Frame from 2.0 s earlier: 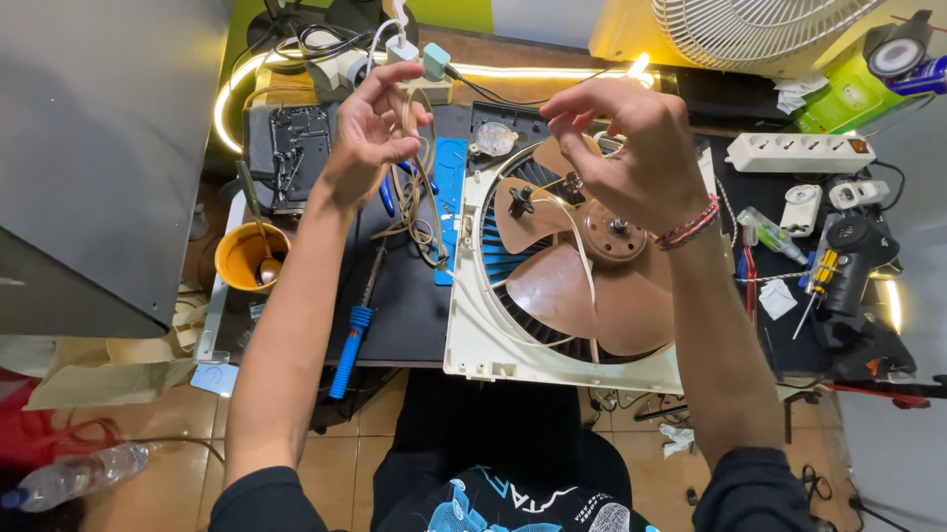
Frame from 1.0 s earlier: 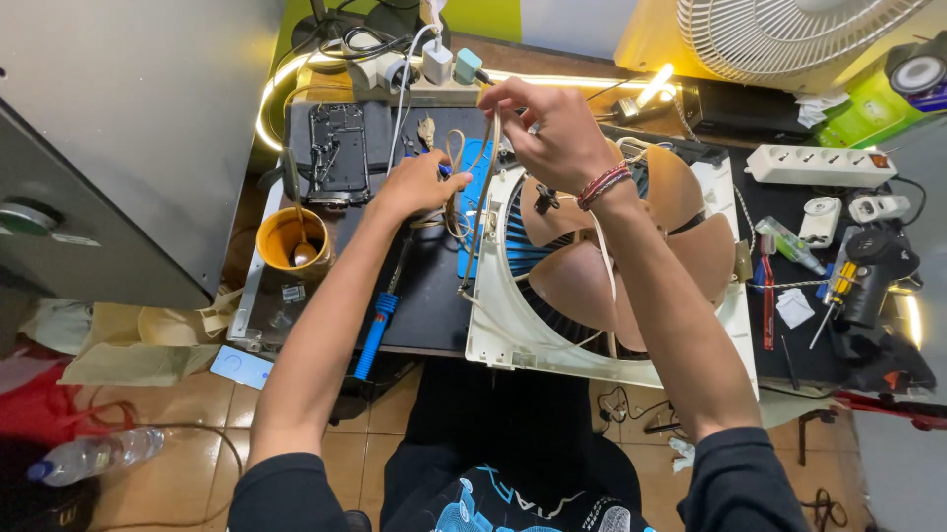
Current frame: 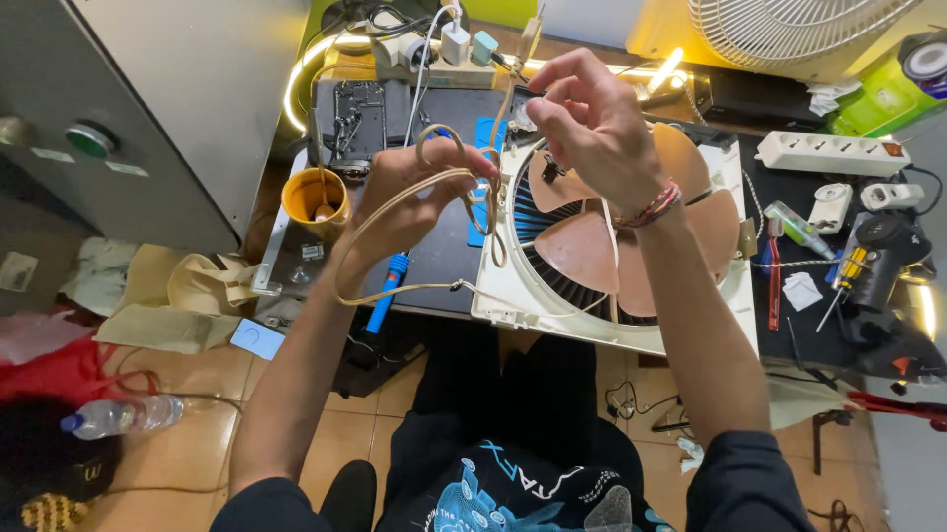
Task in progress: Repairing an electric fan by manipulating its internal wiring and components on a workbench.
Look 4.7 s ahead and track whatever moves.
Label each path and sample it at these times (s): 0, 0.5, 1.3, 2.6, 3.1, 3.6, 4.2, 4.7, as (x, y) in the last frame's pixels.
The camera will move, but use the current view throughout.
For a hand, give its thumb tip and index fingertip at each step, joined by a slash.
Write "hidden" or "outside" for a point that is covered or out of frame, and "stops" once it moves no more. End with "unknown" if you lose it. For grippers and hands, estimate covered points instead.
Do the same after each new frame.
beige power cord with plug: (459, 173) (479, 222) (587, 259) (645, 274) (659, 268) (664, 277) (653, 311) (656, 341)
left hand: (480, 180)/(491, 165) (489, 235)/(482, 199) (573, 222)/(586, 221) (602, 286)/(615, 276) (655, 284)/(654, 252) (669, 292)/(706, 266) (645, 269)/(637, 269) (652, 320)/(665, 320)
right hand: (532, 104)/(535, 92) (505, 246)/(510, 226) (620, 275)/(613, 302) (820, 250)/(777, 247) (791, 274)/(758, 271) (686, 283)/(700, 299) (698, 298)/(715, 322) (680, 337)/(686, 309)

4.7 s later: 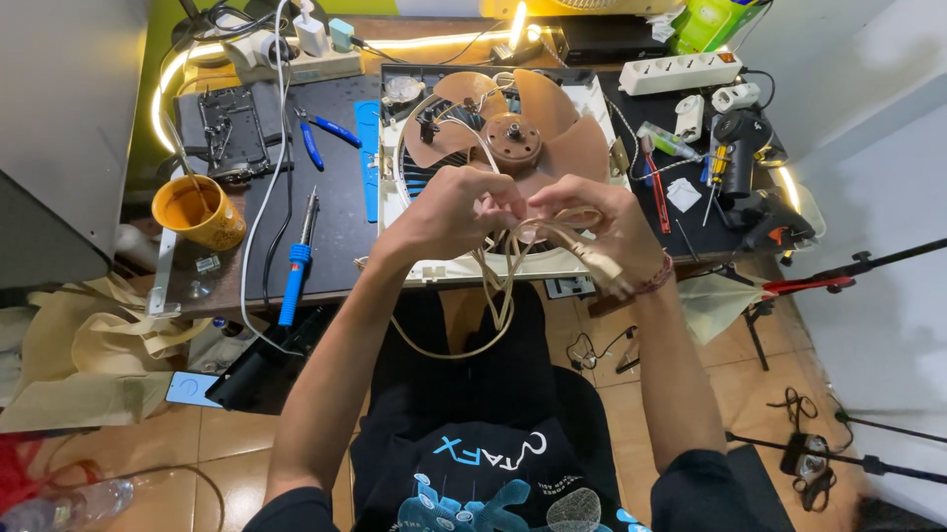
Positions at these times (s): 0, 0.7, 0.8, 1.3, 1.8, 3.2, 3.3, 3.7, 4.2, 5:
beige power cord with plug: (518, 236) (493, 284) (504, 274) (513, 252) (520, 245) (539, 273) (540, 272) (554, 276) (576, 341) (546, 301)
left hand: (511, 220)/(522, 216) (472, 191)/(484, 180) (489, 189)/(499, 179) (462, 151)/(464, 142) (515, 169)/(512, 156) (512, 200)/(519, 191) (491, 194)/(500, 181) (478, 234)/(486, 224) (583, 267)/(592, 261) (517, 185)/(514, 179)
right hand: (533, 224)/(531, 198) (553, 279)/(531, 252) (534, 280)/(516, 237) (541, 251)/(530, 228) (519, 250)/(552, 192) (604, 271)/(587, 295) (644, 268)/(625, 290) (841, 239)/(798, 234) (696, 249)/(682, 227) (600, 282)/(567, 286)

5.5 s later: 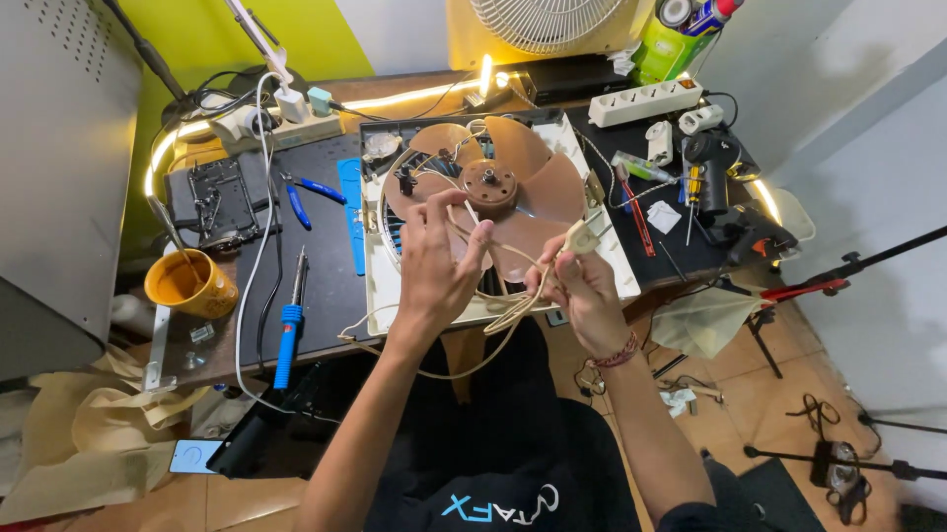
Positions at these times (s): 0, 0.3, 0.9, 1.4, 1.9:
beige power cord with plug: (511, 307) (523, 289) (533, 221) (529, 217) (529, 204)
left hand: (488, 224)/(461, 200) (545, 267)/(537, 210) (373, 161)/(375, 144) (452, 130)/(463, 124) (478, 225)/(494, 213)
right hand: (569, 252)/(544, 258) (549, 222)/(538, 238) (693, 173)/(692, 167) (629, 138)/(619, 135) (597, 223)/(591, 188)

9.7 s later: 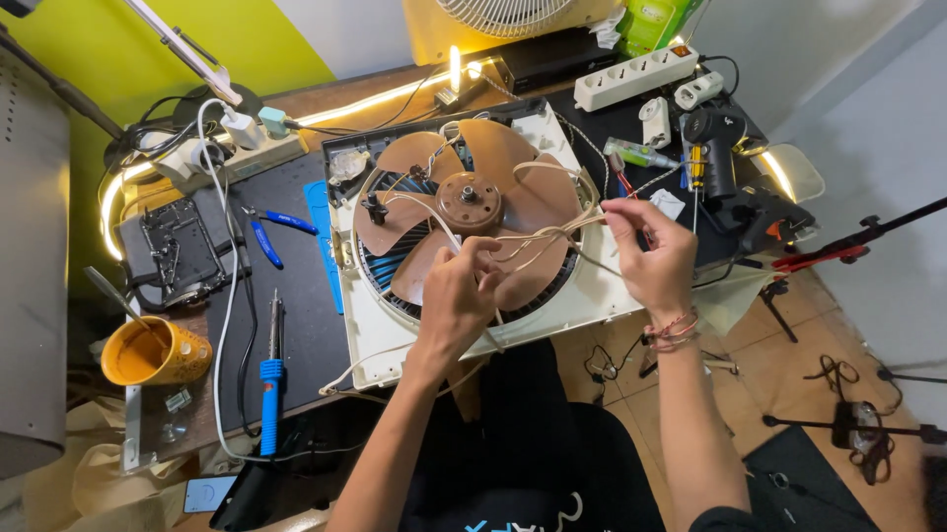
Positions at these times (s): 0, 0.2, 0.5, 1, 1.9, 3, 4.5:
beige power cord with plug: (540, 239) (541, 233) (542, 224) (538, 249) (505, 255) (543, 366) (295, 467)
left hand: (496, 278)/(497, 250) (496, 277)/(492, 250) (511, 224)/(467, 187) (516, 233)/(489, 191) (441, 259)/(447, 236) (530, 356)/(541, 353) (188, 309)/(205, 289)
right hand: (608, 214)/(603, 208) (618, 182)/(612, 183) (600, 207)/(590, 203) (562, 225)/(567, 218) (725, 115)/(701, 119) (617, 126)/(613, 102) (214, 340)/(210, 322)

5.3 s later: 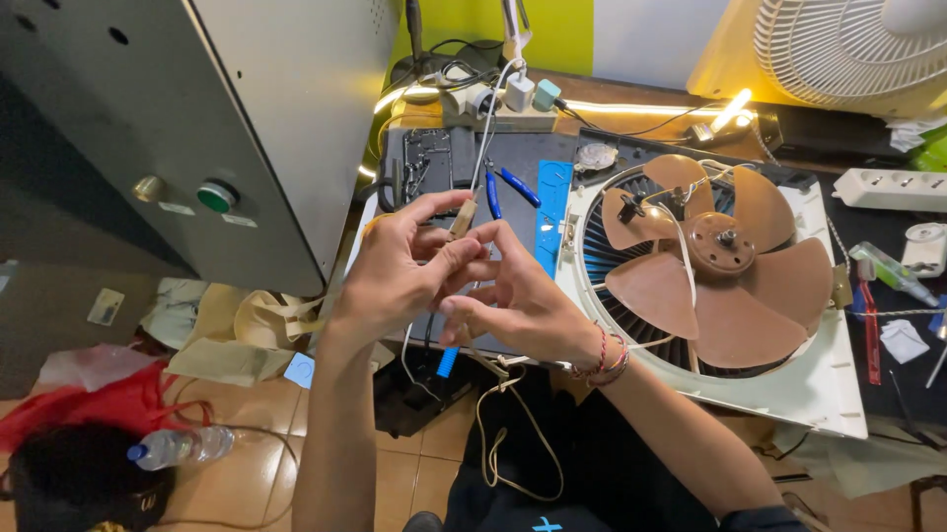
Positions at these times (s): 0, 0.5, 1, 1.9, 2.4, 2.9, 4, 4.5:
beige power cord with plug: (500, 377) (425, 432) (366, 465) (404, 377) (395, 121) (448, 100) (445, 93) (453, 102)
left hand: (476, 242)/(473, 199) (426, 292)/(421, 281) (325, 346)/(332, 339) (357, 271)/(335, 202) (374, 191)/(369, 134) (439, 108)/(442, 94) (435, 113)/(433, 105) (445, 115)/(445, 116)
right hand: (445, 304)/(454, 257) (421, 322)/(452, 282) (338, 348)/(334, 328) (386, 166)/(377, 152) (424, 115)/(424, 103) (458, 101)/(459, 89) (477, 97)/(476, 93) (477, 101)/(477, 91)

